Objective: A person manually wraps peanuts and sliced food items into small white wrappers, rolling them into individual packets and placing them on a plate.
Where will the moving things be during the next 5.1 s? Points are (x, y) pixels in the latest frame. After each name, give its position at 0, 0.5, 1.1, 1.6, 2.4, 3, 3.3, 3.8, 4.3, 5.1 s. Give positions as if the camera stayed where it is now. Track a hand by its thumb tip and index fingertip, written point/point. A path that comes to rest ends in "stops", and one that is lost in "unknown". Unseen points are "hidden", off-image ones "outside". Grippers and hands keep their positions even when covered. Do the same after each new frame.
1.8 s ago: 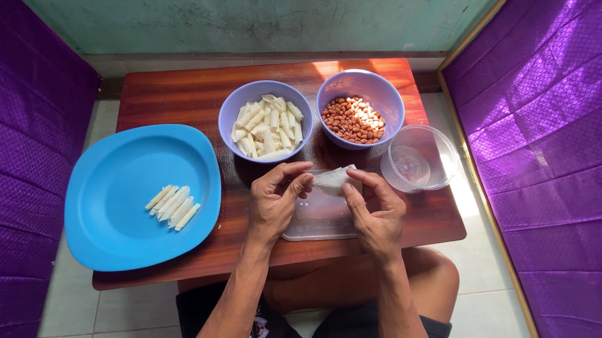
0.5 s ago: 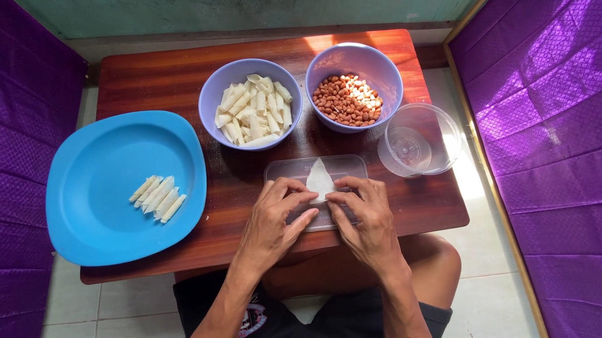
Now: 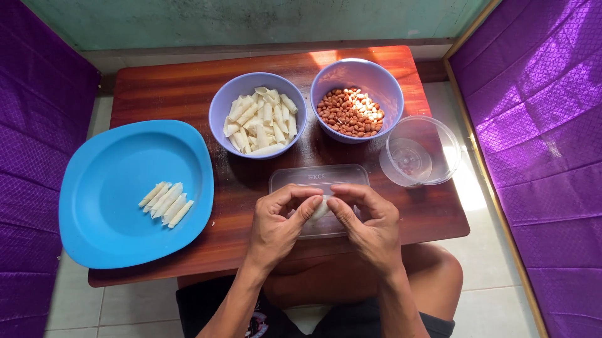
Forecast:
small white wrapper: (321, 207) (321, 210) (323, 215) (319, 209) (319, 198) (318, 200) (322, 199) (314, 192) stops
left hand: (325, 202)/(327, 194) (321, 201)/(312, 171) (328, 207)/(326, 194) (316, 201)/(319, 194) (300, 195)/(313, 188) (307, 195)/(312, 189) (305, 192)/(312, 186) (318, 201)/(308, 167) (303, 207)/(306, 200) (299, 192)/(304, 184)
right hand: (330, 203)/(333, 189) (329, 205)/(332, 188) (326, 211)/(330, 179) (326, 205)/(326, 199) (342, 192)/(334, 187) (340, 198)/(331, 203) (343, 198)/(334, 186) (323, 196)/(318, 189) (329, 200)/(322, 192) (340, 193)/(329, 184)

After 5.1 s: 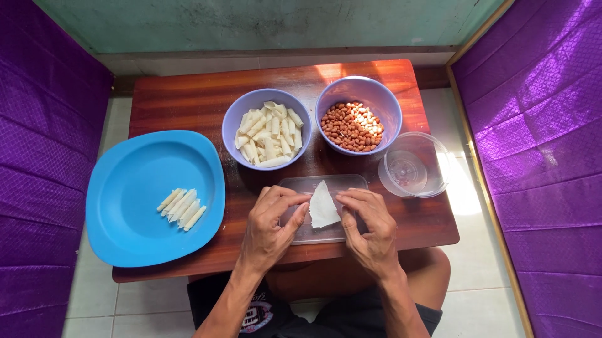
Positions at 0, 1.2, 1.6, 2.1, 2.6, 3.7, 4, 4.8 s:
left hand: (308, 205)/(313, 197) (319, 139)/(328, 142) (320, 145)/(330, 133) (315, 139)/(325, 127) (314, 137)/(324, 125) (323, 228)/(324, 223) (326, 232)/(324, 227) (322, 229)/(322, 219)
right hand: (345, 205)/(335, 198) (331, 140)/(335, 143) (353, 127)/(345, 130) (348, 139)/(346, 139) (353, 124)/(348, 129) (344, 203)/(331, 194) (333, 208)/(321, 199) (329, 210)/(326, 202)

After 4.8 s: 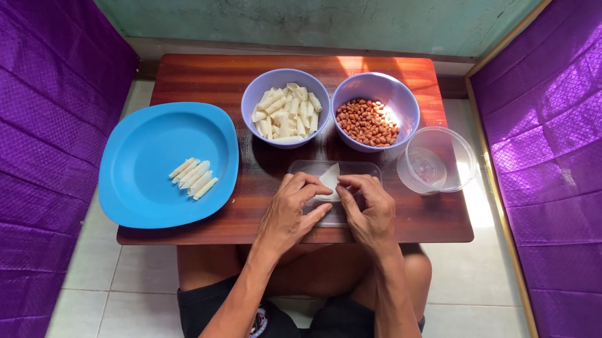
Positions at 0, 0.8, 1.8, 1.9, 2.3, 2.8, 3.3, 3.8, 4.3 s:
right hand: (338, 186)/(336, 178) (336, 194)/(330, 190) (338, 197)/(336, 179) (338, 197)/(335, 181) (337, 201)/(332, 197) (334, 199)/(332, 193) (334, 195)/(331, 193) stops

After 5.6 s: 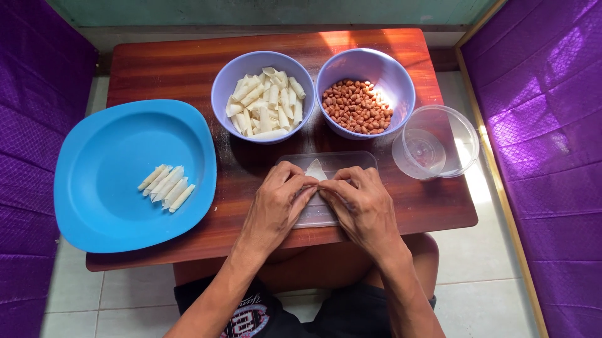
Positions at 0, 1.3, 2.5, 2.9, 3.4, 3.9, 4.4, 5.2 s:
small white wrapper: (316, 173) (314, 173) (313, 174) (316, 176) (313, 175) (316, 174) (325, 179) (325, 182)
right hand: (323, 190)/(321, 187) (319, 183)/(321, 182) (320, 182)/(318, 179) (319, 183)/(318, 181) (321, 179)/(316, 179) (323, 180)/(315, 178) (320, 191)/(322, 184) (325, 195)/(334, 182)

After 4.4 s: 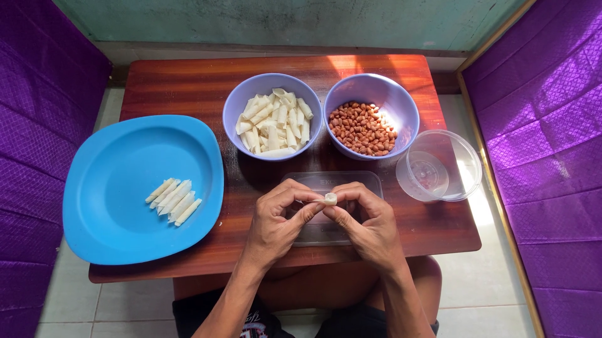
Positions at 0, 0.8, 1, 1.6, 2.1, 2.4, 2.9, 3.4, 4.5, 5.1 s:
small white wrapper: (330, 199) (331, 202) (333, 203) (331, 205) (331, 201) (331, 197) (330, 195) (329, 198) (322, 227) (321, 215)
left hand: (325, 205)/(326, 200) (319, 201)/(320, 196) (319, 201)/(320, 197) (318, 200)/(319, 197) (320, 200)/(320, 197) (321, 201)/(320, 197) (323, 201)/(320, 198) (324, 206)/(323, 197) (333, 235)/(325, 211) (330, 226)/(316, 212)
right hand: (325, 210)/(327, 203) (330, 215)/(339, 201) (329, 214)/(338, 207) (326, 212)/(332, 210) (331, 205)/(327, 203) (334, 204)/(331, 184) (337, 203)/(337, 172) (331, 208)/(333, 179) (327, 229)/(307, 234) (325, 223)/(314, 218)

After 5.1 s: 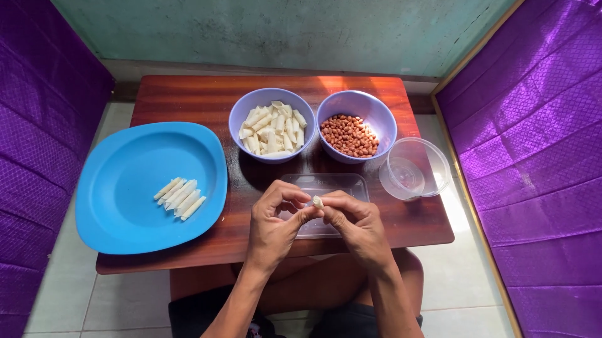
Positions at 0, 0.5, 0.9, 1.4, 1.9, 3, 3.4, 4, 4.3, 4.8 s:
small white wrapper: (317, 202) (313, 198) (314, 198) (213, 189) (150, 182) (150, 180) (147, 179) (149, 182) hidden hidden
left hand: (326, 211)/(313, 199) (325, 208)/(312, 200) (325, 210)/(320, 196) (174, 185)/(178, 185) (126, 180)/(128, 164) (140, 183)/(142, 169) (136, 180)/(140, 166) (140, 183)/(150, 176) (140, 184)/(149, 181) (128, 192)/(148, 190)
right hand: (321, 208)/(312, 204) (326, 203)/(314, 202) (320, 201)/(311, 207) (224, 191)/(220, 191) (155, 174)/(164, 176) (153, 172)/(158, 174) (156, 173)/(156, 175) (158, 174)/(157, 176) (155, 170)/(147, 172) (158, 173)/(142, 173)

